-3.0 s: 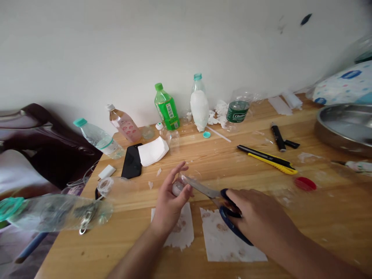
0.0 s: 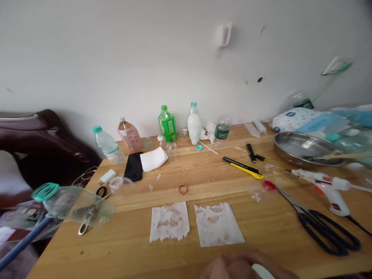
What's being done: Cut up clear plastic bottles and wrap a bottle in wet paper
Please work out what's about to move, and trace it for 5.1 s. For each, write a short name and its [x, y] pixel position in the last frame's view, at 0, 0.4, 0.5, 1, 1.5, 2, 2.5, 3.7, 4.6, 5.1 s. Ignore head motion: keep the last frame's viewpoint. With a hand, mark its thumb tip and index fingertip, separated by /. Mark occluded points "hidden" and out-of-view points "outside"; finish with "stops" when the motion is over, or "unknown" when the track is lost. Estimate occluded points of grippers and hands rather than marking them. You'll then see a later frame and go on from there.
cut-off clear bottle neck: hidden [218, 263] [215, 260] [205, 253] [178, 270] outside outside outside outside outside
thin white plastic ring: hidden hidden hidden hidden [181, 272] [187, 277] outside outside hidden hidden

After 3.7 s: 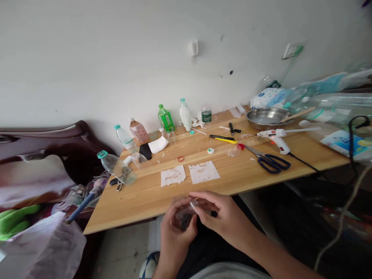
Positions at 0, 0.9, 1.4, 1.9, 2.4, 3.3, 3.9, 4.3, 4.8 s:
cut-off clear bottle neck: [186, 212] [198, 231] [197, 229] [200, 234] [199, 235] [204, 238] [203, 233] [202, 234] [179, 185]
thin white plastic ring: [193, 206] hidden hidden hidden [211, 234] [211, 228] [211, 224] [215, 179] [218, 142]
left hand: [197, 214]/[192, 202] [204, 232]/[203, 219] [208, 231]/[202, 219] [204, 227]/[206, 230] [210, 245]/[203, 235] [214, 237]/[207, 238] [211, 239]/[205, 229] [197, 248]/[211, 242] [167, 174]/[175, 176]
right hand: [195, 208]/[188, 195] [207, 234]/[191, 221] [213, 233]/[195, 214] [222, 237]/[199, 221] [219, 244]/[201, 232] [231, 242]/[206, 226] [213, 228]/[206, 220] [222, 202]/[219, 219] [194, 175]/[195, 161]

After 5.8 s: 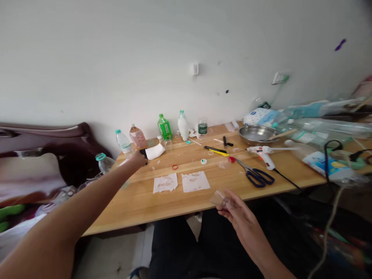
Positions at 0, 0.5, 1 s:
cut-off clear bottle neck: [221, 200] [206, 223] [205, 228]
clear ribbed plastic bottle section: [160, 197] [186, 228] [185, 230]
right hand: [229, 200]/[224, 192] [208, 233]/[201, 210] [204, 236]/[198, 216]

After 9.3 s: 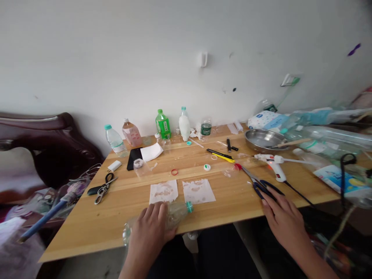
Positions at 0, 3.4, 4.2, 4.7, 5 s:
empty clear bottle with teal neck: [158, 220] [123, 216] [119, 219] [122, 223] [122, 221]
yellow and black utility knife: [221, 156] hidden [150, 233] [139, 229] [139, 229]
left hand: [170, 224]/[166, 209] [140, 222]/[140, 196] [130, 222]/[126, 202] [129, 226]/[123, 211] [130, 226]/[120, 211]

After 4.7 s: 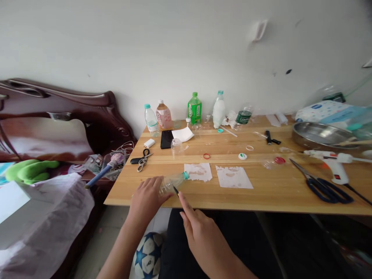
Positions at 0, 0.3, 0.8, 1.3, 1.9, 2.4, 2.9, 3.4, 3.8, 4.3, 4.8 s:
yellow and black utility knife: [179, 195] [179, 195] [177, 192] [175, 193] [172, 193] [171, 193] [171, 192] [178, 196] [171, 189] [174, 197] [182, 212]
left hand: [170, 191]/[163, 179] [170, 192]/[161, 178] [168, 189]/[164, 172] [166, 190]/[164, 174] [168, 193]/[161, 176] [168, 192]/[161, 177] [167, 190]/[162, 175] [167, 193]/[161, 175] [164, 193]/[162, 174] [161, 192]/[162, 176] [164, 194]/[161, 174]
right hand: [185, 216]/[180, 194] [188, 215]/[180, 193] [186, 214]/[178, 192] [183, 217]/[175, 194] [181, 217]/[173, 195] [181, 216]/[173, 194] [180, 219]/[173, 194] [181, 213]/[172, 190] [180, 203]/[172, 185] [174, 217]/[168, 192] [186, 228]/[175, 203]

